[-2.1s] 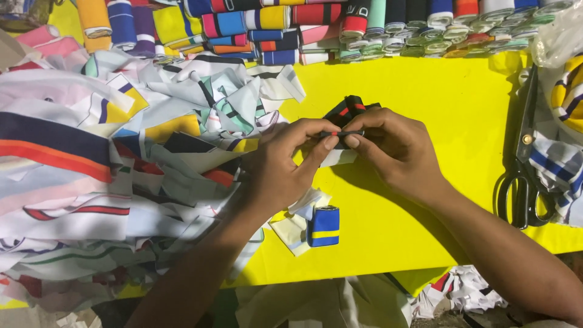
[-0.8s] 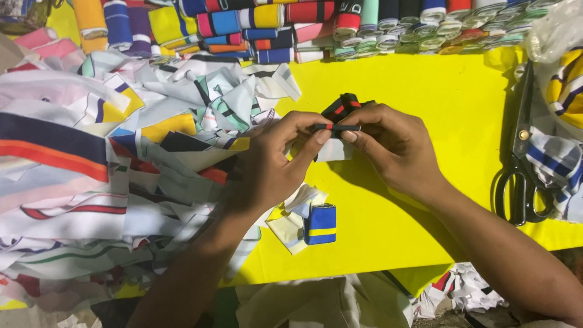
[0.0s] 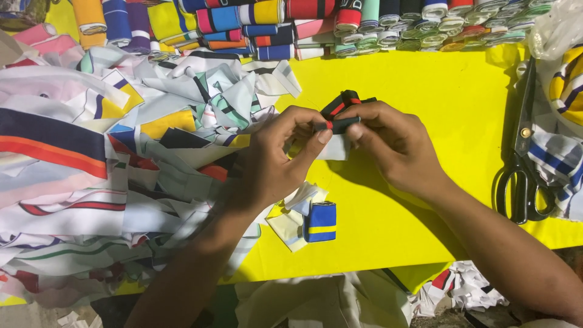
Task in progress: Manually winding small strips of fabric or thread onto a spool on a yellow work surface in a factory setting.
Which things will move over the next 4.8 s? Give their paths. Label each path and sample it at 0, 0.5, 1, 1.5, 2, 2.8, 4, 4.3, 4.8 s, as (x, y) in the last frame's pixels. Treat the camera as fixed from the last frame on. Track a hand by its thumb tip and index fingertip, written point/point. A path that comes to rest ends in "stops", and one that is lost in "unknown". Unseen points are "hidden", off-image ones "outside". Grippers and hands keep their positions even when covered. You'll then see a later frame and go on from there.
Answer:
black fabric strip with red stripe: (336, 126) (336, 127) (339, 135) (337, 130) (336, 129) (336, 138) (338, 127) (338, 132) (337, 132)
right hand: (351, 134)/(339, 117) (353, 130)/(342, 114) (360, 130)/(347, 121) (350, 139)/(346, 121) (351, 136)/(344, 118) (357, 136)/(345, 128) (350, 133)/(340, 117) (354, 132)/(345, 123) (347, 138)/(343, 125)

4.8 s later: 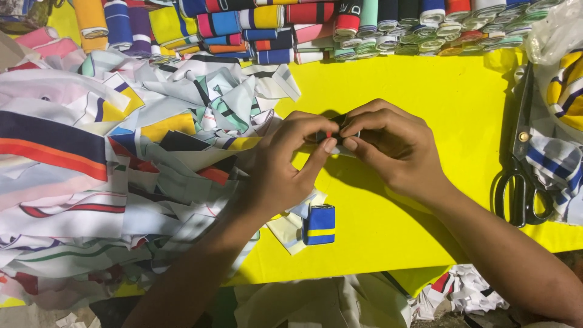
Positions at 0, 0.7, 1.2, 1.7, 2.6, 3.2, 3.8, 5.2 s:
left hand: (332, 149)/(333, 125) (330, 144)/(330, 126) (330, 147)/(331, 126) (331, 148)/(330, 124) (332, 153)/(330, 134) (340, 157)/(331, 116) (324, 145)/(321, 123) (334, 156)/(329, 120)
right hand: (346, 143)/(342, 131) (347, 144)/(342, 128) (348, 139)/(344, 127) (349, 141)/(344, 127) (367, 145)/(342, 130) (339, 146)/(331, 133) (353, 138)/(344, 121) (344, 144)/(330, 130)

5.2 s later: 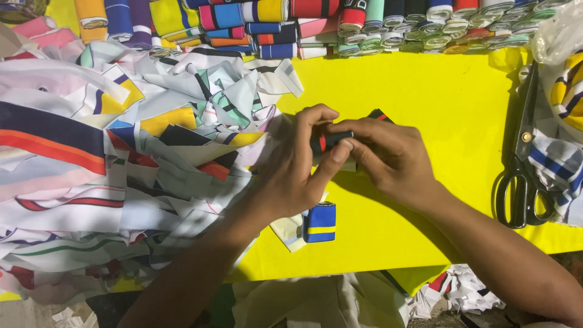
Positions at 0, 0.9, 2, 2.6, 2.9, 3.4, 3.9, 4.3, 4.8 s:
black fabric strip with red stripe: (332, 141) (342, 130) (341, 128) (340, 129) (341, 134) (338, 127) (330, 131) (331, 135) (338, 135)
left hand: (338, 152)/(333, 116) (324, 139)/(332, 120) (331, 143)/(331, 122) (328, 144)/(331, 122) (323, 145)/(332, 123) (328, 141)/(330, 115) (328, 144)/(323, 118) (328, 148)/(323, 129) (330, 148)/(327, 128)
right hand: (347, 141)/(334, 126) (363, 134)/(354, 119) (356, 134)/(349, 118) (358, 135)/(350, 120) (359, 136)/(348, 124) (352, 137)/(348, 114) (350, 137)/(338, 121) (349, 140)/(335, 125) (354, 138)/(345, 120)

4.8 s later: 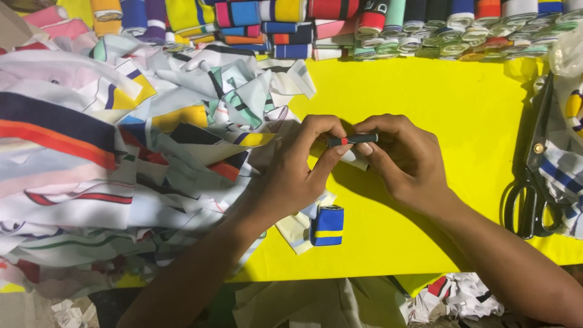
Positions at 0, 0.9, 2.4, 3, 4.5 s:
left hand: (343, 153)/(341, 133) (347, 153)/(348, 120) (346, 148)/(348, 122) (350, 145)/(349, 126) (349, 154)/(343, 123)

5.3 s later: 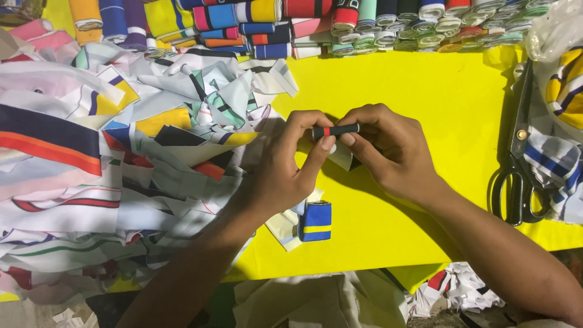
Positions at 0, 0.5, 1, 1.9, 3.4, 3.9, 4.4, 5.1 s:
black fabric strip with red stripe: (335, 131) (331, 134) (332, 132) (331, 134) (354, 121) (347, 162) (347, 154) (337, 133)
left hand: (328, 147)/(326, 122) (329, 149)/(326, 126) (330, 147)/(330, 124) (328, 150)/(325, 127) (327, 142)/(321, 101) (328, 158)/(330, 132) (327, 156)/(334, 141) (328, 147)/(327, 125)
right hand: (350, 138)/(342, 122) (345, 139)/(337, 125) (347, 138)/(340, 122) (346, 139)/(338, 124) (364, 123)/(358, 112) (352, 167)/(349, 163) (351, 157)/(347, 152) (347, 139)/(340, 125)

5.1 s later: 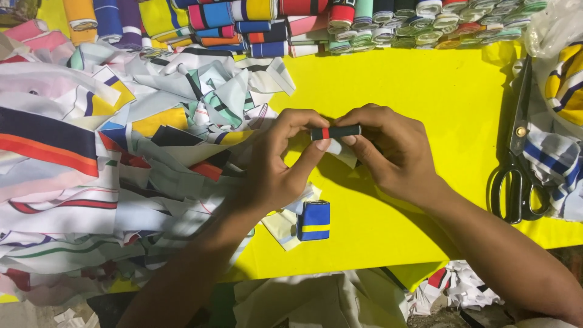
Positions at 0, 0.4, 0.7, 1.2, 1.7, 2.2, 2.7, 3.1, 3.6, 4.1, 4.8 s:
left hand: (325, 146)/(325, 125) (312, 143)/(323, 124) (329, 141)/(327, 122) (328, 141)/(325, 121) (329, 143)/(326, 121) (326, 142)/(325, 123) (329, 141)/(325, 119) (329, 140)/(325, 118) (327, 151)/(328, 120) (327, 142)/(324, 121) (321, 144)/(321, 119)
right hand: (345, 138)/(338, 124) (358, 142)/(337, 130) (343, 136)/(338, 120) (339, 138)/(337, 121) (343, 134)/(340, 122) (346, 136)/(339, 124) (343, 130)/(339, 121) (343, 133)/(339, 121) (344, 133)/(339, 118) (339, 134)/(336, 121) (347, 136)/(336, 118)

